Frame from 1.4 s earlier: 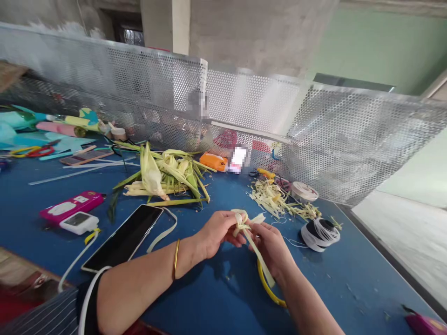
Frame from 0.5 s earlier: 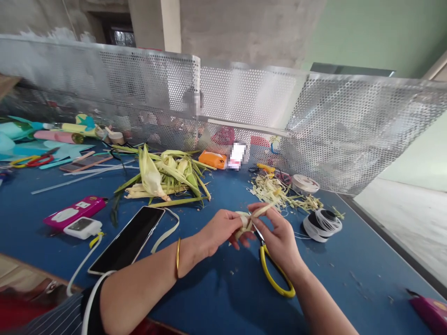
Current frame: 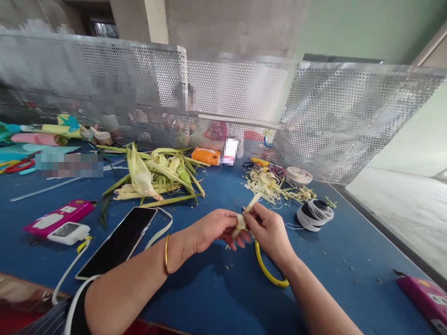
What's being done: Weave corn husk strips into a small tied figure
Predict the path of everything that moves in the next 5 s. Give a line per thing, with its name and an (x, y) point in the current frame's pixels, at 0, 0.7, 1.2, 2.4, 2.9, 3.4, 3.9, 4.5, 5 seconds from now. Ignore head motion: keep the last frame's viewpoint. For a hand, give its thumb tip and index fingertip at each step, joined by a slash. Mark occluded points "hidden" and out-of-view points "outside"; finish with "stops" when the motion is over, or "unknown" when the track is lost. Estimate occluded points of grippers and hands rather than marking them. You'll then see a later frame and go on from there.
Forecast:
woven corn husk strips: (242, 221) (242, 217) (236, 207) (240, 210) (240, 211) (240, 212) (245, 222) (253, 244) (247, 241)
left hand: (250, 220)/(250, 232) (255, 224)/(248, 226) (243, 206)/(239, 213) (242, 210)/(236, 212) (242, 211)/(236, 212) (240, 215)/(236, 213) (244, 225)/(245, 228) (256, 253)/(256, 260) (261, 243)/(251, 254)
right hand: (245, 213)/(251, 223) (247, 210)/(253, 222) (246, 212)/(242, 212) (247, 213)/(250, 225) (245, 214)/(252, 226) (244, 212)/(246, 213) (249, 211)/(246, 217) (265, 196)/(266, 206) (255, 199)/(255, 207)

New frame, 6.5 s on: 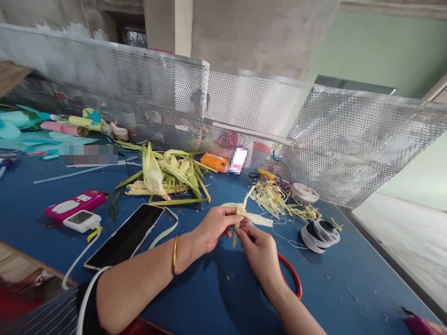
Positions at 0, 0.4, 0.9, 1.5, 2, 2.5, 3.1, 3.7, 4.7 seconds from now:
woven corn husk strips: (241, 211) (238, 209) (238, 209) (241, 216) (241, 213) (239, 211) (247, 227) (248, 237) (243, 220)
left hand: (247, 218)/(249, 217) (244, 214)/(245, 215) (243, 212)/(243, 216) (249, 221)/(245, 220) (246, 213)/(242, 214) (246, 214)/(241, 211) (255, 227)/(247, 233) (255, 237)/(245, 245) (250, 214)/(244, 228)
right hand: (237, 227)/(237, 241) (233, 238)/(236, 249) (232, 242)/(236, 251) (247, 224)/(250, 240) (249, 225)/(252, 241) (245, 229)/(249, 245) (254, 218)/(251, 224) (255, 216)/(253, 226) (250, 221)/(249, 240)

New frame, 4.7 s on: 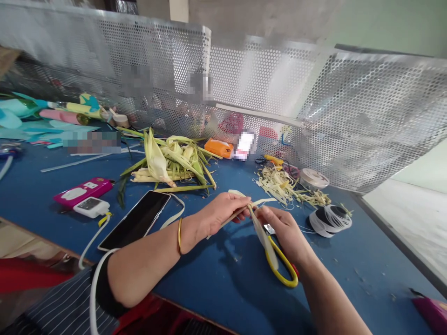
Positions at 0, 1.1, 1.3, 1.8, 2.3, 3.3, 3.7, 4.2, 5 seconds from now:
woven corn husk strips: (250, 206) (256, 222) (257, 223) (258, 224) (248, 205) (246, 196) (250, 199) (256, 204) (257, 211)
left hand: (258, 200)/(252, 214) (265, 225)/(260, 236) (265, 228)/(259, 238) (268, 225)/(262, 236) (255, 204)/(252, 208) (247, 192)/(250, 196) (251, 198)/(255, 200) (255, 208)/(261, 199) (252, 211)/(254, 209)
right hand: (258, 207)/(256, 225) (255, 207)/(253, 215) (257, 205)/(256, 219) (262, 204)/(259, 209) (253, 214)/(257, 229) (286, 195)/(281, 198) (282, 197)/(278, 195) (259, 207)/(253, 207) (262, 212)/(254, 205)

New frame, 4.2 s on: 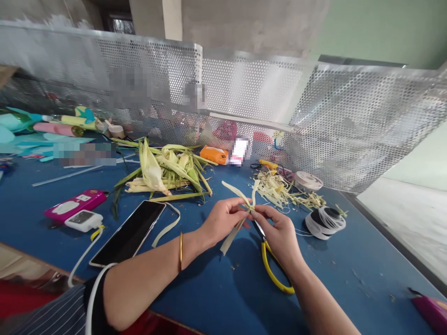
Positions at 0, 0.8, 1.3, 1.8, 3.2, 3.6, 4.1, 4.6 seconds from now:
woven corn husk strips: (251, 209) (252, 217) (248, 213) (253, 207) (246, 209) (245, 212) (246, 214) (245, 223)
left hand: (251, 214)/(256, 205) (247, 217)/(249, 215) (245, 209)/(249, 206) (221, 183)/(231, 194) (250, 205)/(246, 196) (250, 209)/(250, 218) (250, 207)/(245, 219) (252, 223)/(243, 233)

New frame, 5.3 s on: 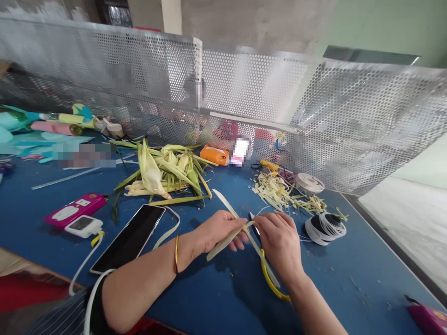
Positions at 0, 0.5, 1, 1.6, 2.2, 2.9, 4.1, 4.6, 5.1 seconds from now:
woven corn husk strips: (246, 226) (245, 228) (245, 225) (245, 224) (246, 237) (252, 241) (241, 223) (233, 210) (246, 220)
left hand: (256, 220)/(248, 236) (257, 222)/(247, 239) (255, 224)/(247, 235) (250, 218)/(245, 235) (261, 253)/(255, 260) (261, 242)/(253, 250) (245, 221)/(245, 230) (238, 207)/(242, 210) (252, 216)/(251, 225)
right hand: (259, 221)/(251, 224) (257, 220)/(250, 224) (257, 220)/(250, 224) (259, 220)/(252, 214) (242, 225)/(243, 233) (257, 216)/(255, 221) (251, 232)/(247, 235) (235, 241)/(233, 246) (256, 221)/(254, 226)

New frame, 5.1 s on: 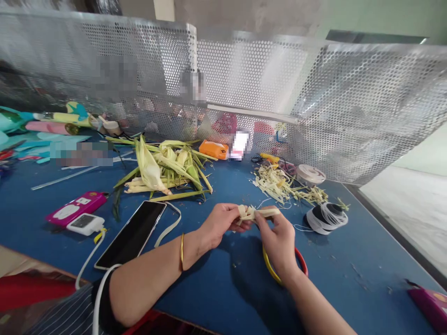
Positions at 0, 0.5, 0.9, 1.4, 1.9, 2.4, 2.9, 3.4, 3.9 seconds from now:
woven corn husk strips: (247, 213) (245, 213) (247, 213) (236, 203) (247, 221) (250, 218) (256, 216) (245, 207) (242, 208)
left hand: (252, 208)/(251, 217) (251, 206)/(249, 215) (253, 207)/(251, 218) (238, 198)/(242, 206) (256, 216)/(252, 228) (257, 219)/(251, 225) (255, 219)/(256, 217) (249, 205)/(244, 206) (246, 204)/(237, 203)
right hand: (256, 213)/(254, 218) (250, 211)/(249, 217) (252, 211)/(252, 217) (251, 216)/(249, 210) (254, 214)/(249, 218) (252, 211)/(258, 223) (253, 206)/(256, 218) (247, 216)/(252, 210) (254, 216)/(250, 210)

